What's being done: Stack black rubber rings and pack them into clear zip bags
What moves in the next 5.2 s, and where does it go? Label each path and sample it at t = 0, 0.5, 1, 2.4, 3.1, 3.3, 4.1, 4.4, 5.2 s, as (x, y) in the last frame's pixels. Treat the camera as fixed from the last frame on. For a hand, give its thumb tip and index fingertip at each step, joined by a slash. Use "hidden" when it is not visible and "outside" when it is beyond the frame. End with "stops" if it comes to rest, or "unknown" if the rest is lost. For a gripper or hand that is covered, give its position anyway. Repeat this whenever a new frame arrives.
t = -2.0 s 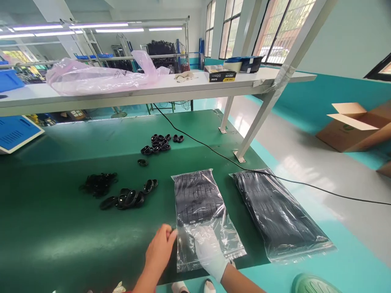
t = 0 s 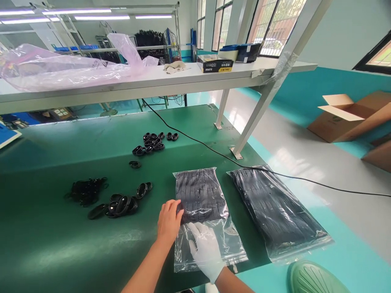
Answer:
partly filled clear zip bag: (205, 216) (205, 215) (205, 217) (192, 220) stops
stack of black rings: hidden hidden hidden (130, 208) (128, 212) (118, 233) (145, 234) (148, 236) (143, 243)
black oval ring bundle: hidden hidden hidden hidden (114, 249) (108, 258) (112, 251) (121, 249) (140, 244)
left hand: (180, 210)/(181, 202) (182, 216)/(184, 204) (179, 211)/(179, 209) (120, 220)/(123, 220) (112, 255)/(117, 249) (112, 238)/(121, 221) (115, 245)/(121, 225) (114, 262)/(124, 238) (140, 262)/(144, 229)
right hand: (195, 239)/(189, 225) (195, 237)/(189, 223) (204, 238)/(200, 224) (166, 260)/(170, 274) (128, 219)/(136, 206) (117, 241)/(126, 231) (137, 245)/(144, 234) (146, 244)/(153, 228) (144, 244)/(148, 231)

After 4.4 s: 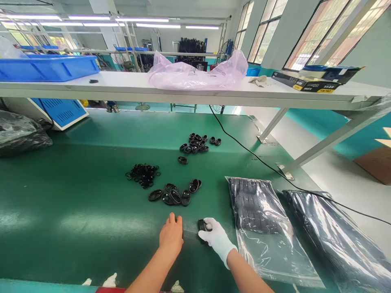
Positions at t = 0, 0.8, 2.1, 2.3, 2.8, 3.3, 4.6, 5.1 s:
black oval ring bundle: (184, 231) (197, 233) hidden hidden hidden hidden hidden hidden
black oval ring bundle: (175, 196) (175, 196) (177, 214) (180, 219) (189, 234) (197, 230) hidden hidden
black oval ring bundle: (168, 199) (168, 199) (168, 199) (168, 199) (168, 199) (168, 199) (169, 201) (183, 226)
left hand: (176, 242)/(181, 222) (200, 249)/(200, 220) (174, 214)/(179, 208) (172, 223)/(181, 221) (189, 248)/(191, 219) (200, 245)/(199, 218) (169, 210)/(171, 204) (180, 237)/(185, 224)
right hand: (201, 234)/(203, 221) (203, 234)/(201, 223) (200, 237)/(200, 229) (200, 238)/(200, 230) (200, 237)/(200, 230) (204, 229)/(203, 225) (198, 232)/(203, 223) (198, 231)/(203, 222)

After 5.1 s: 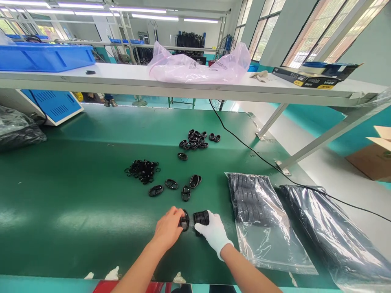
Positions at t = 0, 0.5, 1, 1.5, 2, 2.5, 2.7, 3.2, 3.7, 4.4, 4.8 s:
black oval ring bundle: (184, 220) (191, 226) hidden hidden hidden hidden hidden hidden hidden hidden hidden
black oval ring bundle: (186, 193) (186, 193) (186, 193) (186, 193) (186, 193) (183, 216) (186, 218) (189, 224) hidden hidden hidden
left hand: (181, 230)/(186, 218) (193, 241)/(191, 215) (197, 235)/(194, 211) (197, 234)/(194, 210) (187, 206)/(188, 199) (183, 221)/(183, 212) (185, 226)/(184, 205) (192, 237)/(190, 212) (192, 237)/(191, 212) (196, 237)/(189, 216) (189, 236)/(187, 216)
right hand: (198, 225)/(203, 216) (199, 225)/(203, 216) (202, 220)/(205, 213) (202, 220)/(205, 212) (196, 223)/(209, 209) (197, 223)/(207, 210) (197, 223)/(207, 211) (197, 223)/(207, 211) (196, 224)/(212, 207) (198, 222)/(208, 202) (194, 227)/(205, 203)

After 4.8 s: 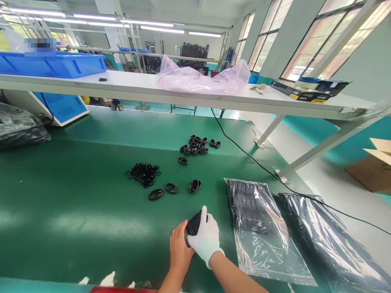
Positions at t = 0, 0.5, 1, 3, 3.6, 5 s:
stack of black rings: (195, 225) (194, 222) outside (276, 239) (279, 243) (295, 269)
left hand: (189, 242)/(187, 223) (192, 232)/(187, 215) (264, 268)/(273, 252) (275, 284)/(272, 261) (269, 284)/(266, 259) unknown
right hand: (194, 233)/(205, 209) (193, 229)/(206, 203) outside/(318, 286) (277, 247)/(297, 235) (279, 248)/(299, 236) (309, 285)/(309, 254)

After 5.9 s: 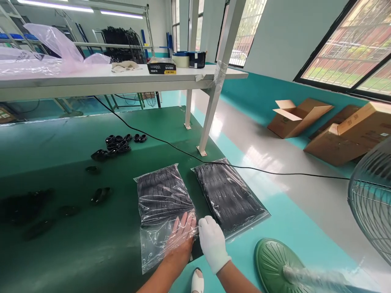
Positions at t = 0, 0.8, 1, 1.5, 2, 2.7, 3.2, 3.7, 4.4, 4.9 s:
second stack of black rings: (100, 196) (100, 196) (100, 196) (100, 196) (100, 196) (98, 207) (70, 248) (99, 237) (96, 239) (96, 239)
left hand: (187, 235)/(197, 220) (186, 264)/(190, 243) (176, 261)/(173, 240) (176, 281)/(173, 251) (62, 291)/(72, 275) (13, 255)/(22, 242) (58, 268)/(72, 233) (64, 262)/(71, 236) (86, 256)/(93, 225) (82, 257)/(93, 225)
right hand: (203, 225)/(201, 228) (197, 262)/(192, 261) (192, 252)/(184, 246) (192, 257)/(184, 246) unknown

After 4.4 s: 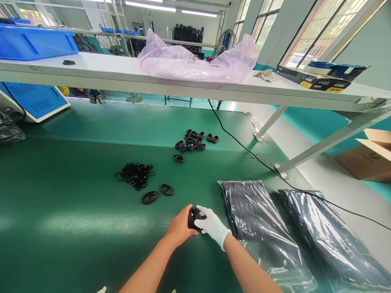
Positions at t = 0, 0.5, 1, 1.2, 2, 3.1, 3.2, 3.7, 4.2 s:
black oval ring bundle: (166, 190) (166, 190) (166, 190) (166, 190) (178, 217) hidden hidden hidden hidden
black oval ring bundle: (150, 197) (150, 197) (150, 197) (150, 197) (150, 197) (150, 197) (148, 198) (169, 216) (183, 220)
left hand: (195, 232)/(192, 205) (193, 232)/(193, 206) (196, 234)/(196, 206) (196, 234)/(196, 206) (179, 225)/(178, 203) (179, 223)/(179, 201) (161, 209)/(165, 193) (168, 231)/(171, 207) (185, 234)/(183, 209)

